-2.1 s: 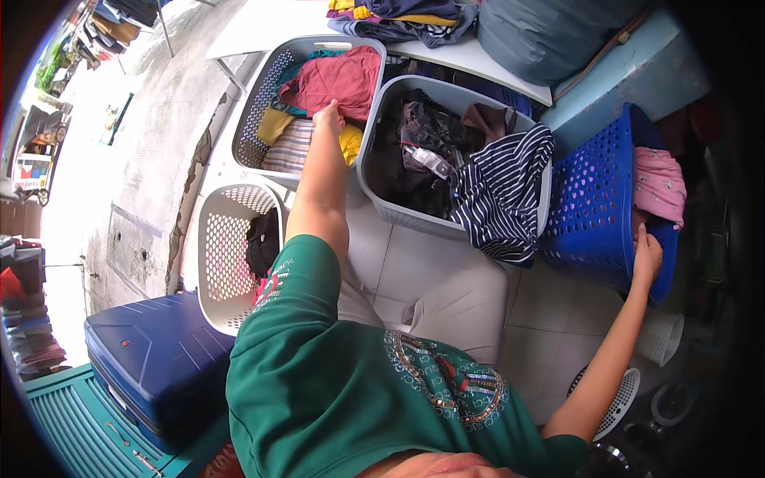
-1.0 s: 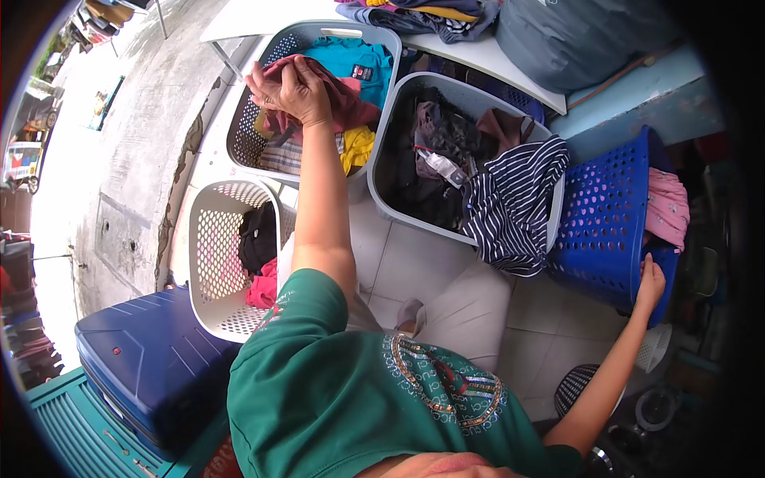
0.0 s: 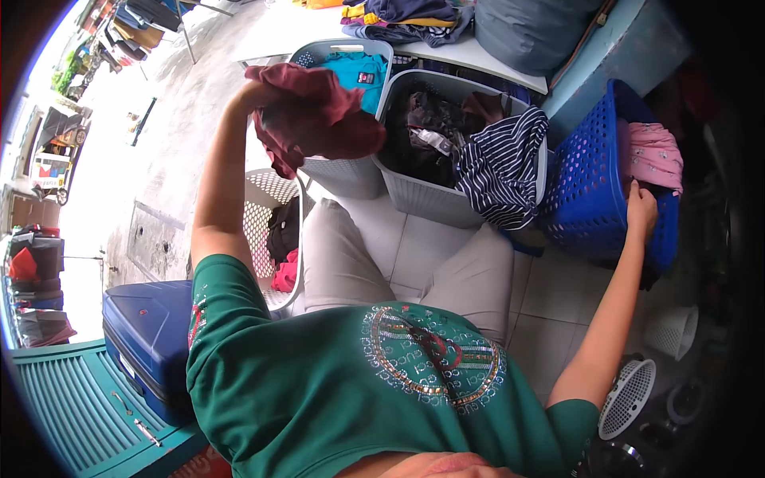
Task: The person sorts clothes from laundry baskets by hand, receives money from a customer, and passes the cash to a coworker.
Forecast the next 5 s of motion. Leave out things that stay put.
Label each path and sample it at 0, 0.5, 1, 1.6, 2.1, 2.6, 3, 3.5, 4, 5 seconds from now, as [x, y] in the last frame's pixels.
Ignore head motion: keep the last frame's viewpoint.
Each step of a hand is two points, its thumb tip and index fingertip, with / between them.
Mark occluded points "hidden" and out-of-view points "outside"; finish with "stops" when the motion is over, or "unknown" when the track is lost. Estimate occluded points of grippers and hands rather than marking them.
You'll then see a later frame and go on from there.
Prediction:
maroon garment: [313, 114] [246, 112] [211, 187] [235, 214] [284, 217] stops
yellow garment: [362, 132] [362, 132] [362, 132] [362, 132] [362, 132] [362, 132] [365, 130] [331, 93] [294, 99] [224, 211]
left hand: [291, 86]/[285, 81] [202, 70]/[197, 65] [178, 136]/[173, 138] [215, 184]/[215, 181] [234, 181]/[227, 176] [362, 140]/[359, 128] [357, 126]/[357, 116] [298, 78]/[296, 69] [280, 64]/[291, 60] [138, 182]/[145, 171]
right hand: [634, 179]/[634, 197] [634, 177]/[637, 187] [634, 174]/[639, 182] [636, 177]/[642, 188] [637, 178]/[644, 190] [637, 184]/[641, 197] [634, 184]/[635, 203] [633, 180]/[634, 196] [634, 181]/[637, 188] [634, 178]/[638, 183]

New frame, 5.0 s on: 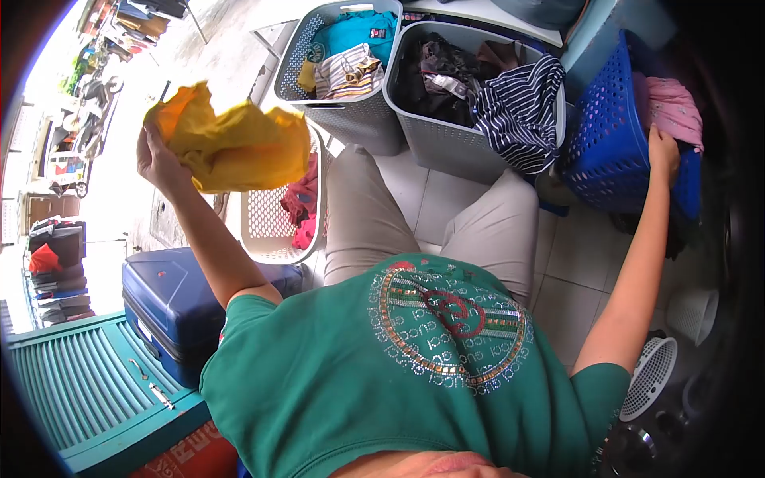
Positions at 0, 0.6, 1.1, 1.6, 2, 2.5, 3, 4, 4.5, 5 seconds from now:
yellow garment: [233, 143] [306, 186] [306, 186] [306, 186] [306, 186] [306, 186] [306, 186] [306, 186] [306, 186] hidden
light striped garment: [347, 73] [347, 73] [347, 75] [240, 158] [292, 212] [292, 212] [292, 212] [292, 212] [292, 212] hidden
navy white-striped garment: [521, 114] [521, 114] [521, 114] [521, 114] [521, 114] [527, 107] [546, 125] [325, 104] [388, 121] hidden
left hand: [150, 124]/[157, 115] [338, 75]/[330, 70] [364, 63]/[361, 62] [209, 163]/[208, 169] [359, 100]/[354, 88] [516, 139]/[508, 136] [545, 168]/[541, 166] [257, 44]/[266, 39] [346, 12]/[357, 7] outside
right hand: [654, 122]/[659, 131] [653, 125]/[656, 143] [656, 130]/[657, 150] [654, 126]/[657, 146] [653, 125]/[657, 139] [656, 126]/[657, 138] [657, 125]/[657, 138] [654, 122]/[662, 131] [652, 123]/[657, 134] [655, 123]/[656, 136]

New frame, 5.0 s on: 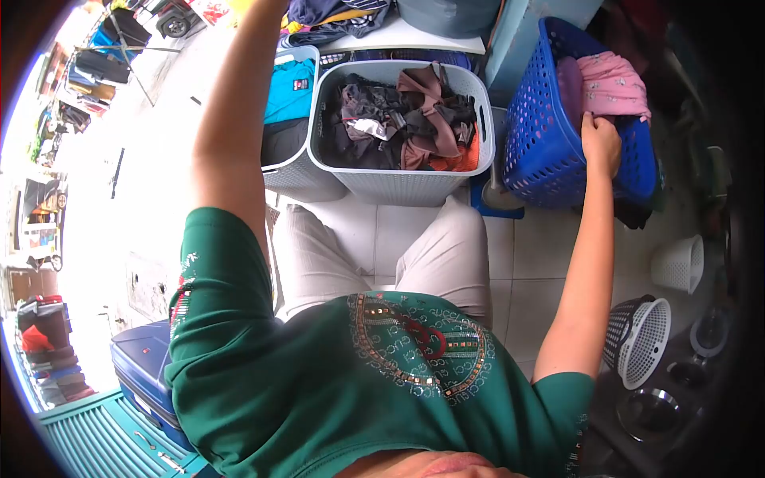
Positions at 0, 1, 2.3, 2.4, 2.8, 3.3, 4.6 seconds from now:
small black garment: [338, 129] [387, 76] [435, 120] [435, 120] [435, 120] hidden hidden
dark patterned garment: [368, 111] [368, 111] [354, 96] [348, 78] [398, 75] [420, 102] [420, 102]
large black garment: hidden hidden [366, 137] [366, 137] [366, 137] [359, 134] [371, 97]
left hand: outside [367, 59]/[364, 56] [349, 74]/[345, 65] [346, 39]/[340, 31] [365, 1]/outside [345, 138]/[344, 127] [350, 75]/[351, 70]

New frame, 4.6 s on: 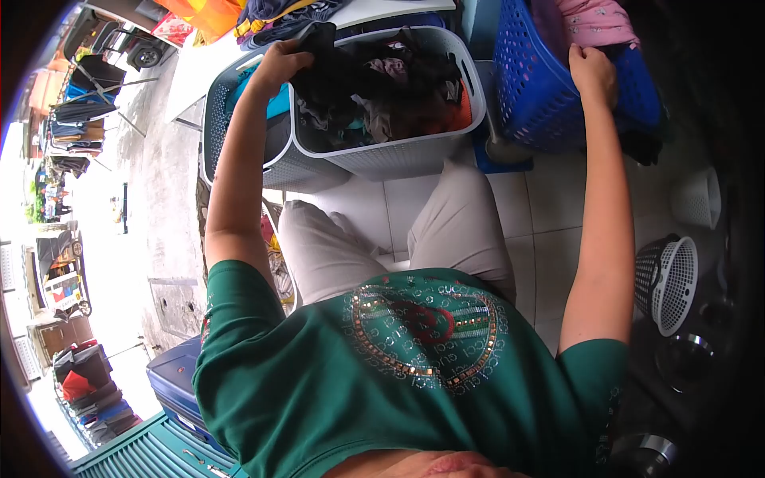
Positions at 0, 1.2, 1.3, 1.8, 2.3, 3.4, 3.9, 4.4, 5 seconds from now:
large black garment: [332, 74] [349, 84] [346, 65] [407, 59] [331, 89] stops
small teal garment: hidden hidden [349, 118] [349, 118] [349, 122] [358, 61] stops
grey-beige underwear: hidden hidden [378, 116] [378, 116] [378, 116] [378, 116] [392, 93] [362, 47] [362, 47]
brown bra: [421, 117] [421, 117] [421, 117] [421, 117] [421, 117] [421, 117] [421, 117] [421, 117] [395, 109]
left hand: [312, 59]/[314, 53] [336, 73]/[329, 56] [334, 41]/[327, 24] [370, 54]/[379, 42] [347, 124]/[343, 109] [356, 97]/[340, 104] [371, 59]/[377, 63] [373, 75]/[372, 75] [419, 130]/[405, 101]

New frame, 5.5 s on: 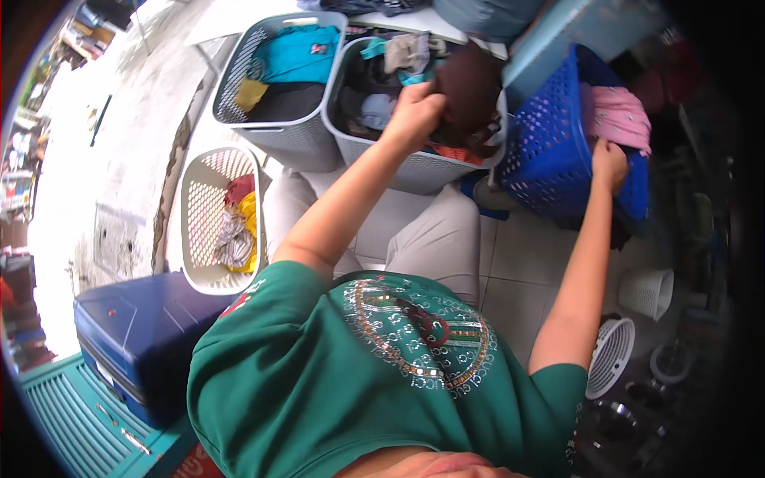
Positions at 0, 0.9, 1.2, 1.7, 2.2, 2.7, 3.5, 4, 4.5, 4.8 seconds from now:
light striped garment: [234, 239] [234, 239] [234, 239] [234, 239] [234, 239] [234, 239] [230, 236] [158, 212] [193, 219] [249, 250]
brown bra: [469, 93] [426, 176] [405, 206] [360, 261] [365, 193] [323, 220] [451, 200] [439, 189] [484, 206] [532, 251]
left hand: [445, 102]/[458, 99] [342, 125]/[357, 112] [329, 143]/[337, 136] [388, 191]/[399, 173] [300, 197]/[307, 197] [319, 203]/[349, 194] [237, 250]/[238, 256] [151, 233]/[148, 232] [149, 202]/[143, 201] [256, 227]/[248, 222]
right hand: [604, 137]/[605, 146] [455, 182]/[449, 180] [456, 189]/[457, 197] [384, 191]/[382, 205] [471, 114]/[452, 121] [394, 135]/[387, 129] [481, 221]/[488, 178] [471, 204]/[479, 182] [511, 227]/[524, 211] [540, 256]/[548, 248]

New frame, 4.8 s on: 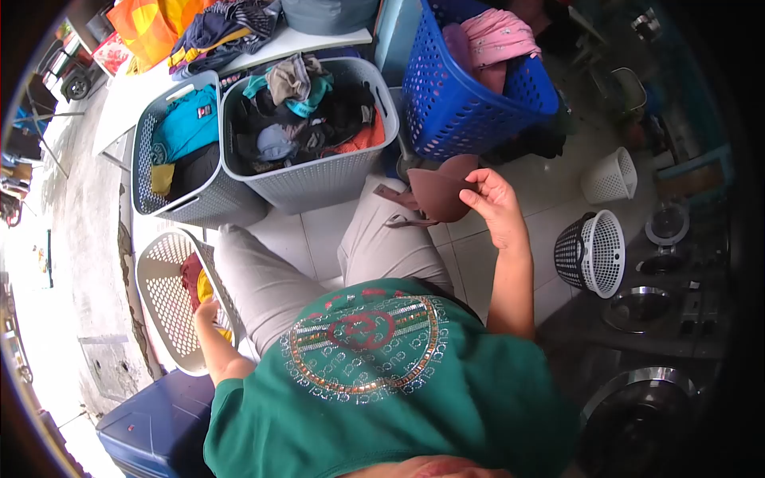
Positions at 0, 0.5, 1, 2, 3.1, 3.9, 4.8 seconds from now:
light striped garment: [222, 320] [225, 308] [228, 305] [301, 2] [534, 102] stops
brown bra: [442, 191] [418, 211] [414, 211] [524, 169] [402, 135] [365, 135] [350, 154]
left hand: [219, 296]/[210, 296] [228, 317]/[219, 320] [233, 310]/[228, 312] outside [380, 53]/[398, 51] [331, 73]/[364, 75] [331, 147]/[345, 142]
right hand: [463, 193]/[467, 181] [443, 210]/[441, 191] [437, 217]/[442, 206] [568, 171]/[554, 158] [419, 192]/[415, 158] [372, 177]/[381, 151] [396, 141]/[386, 145]

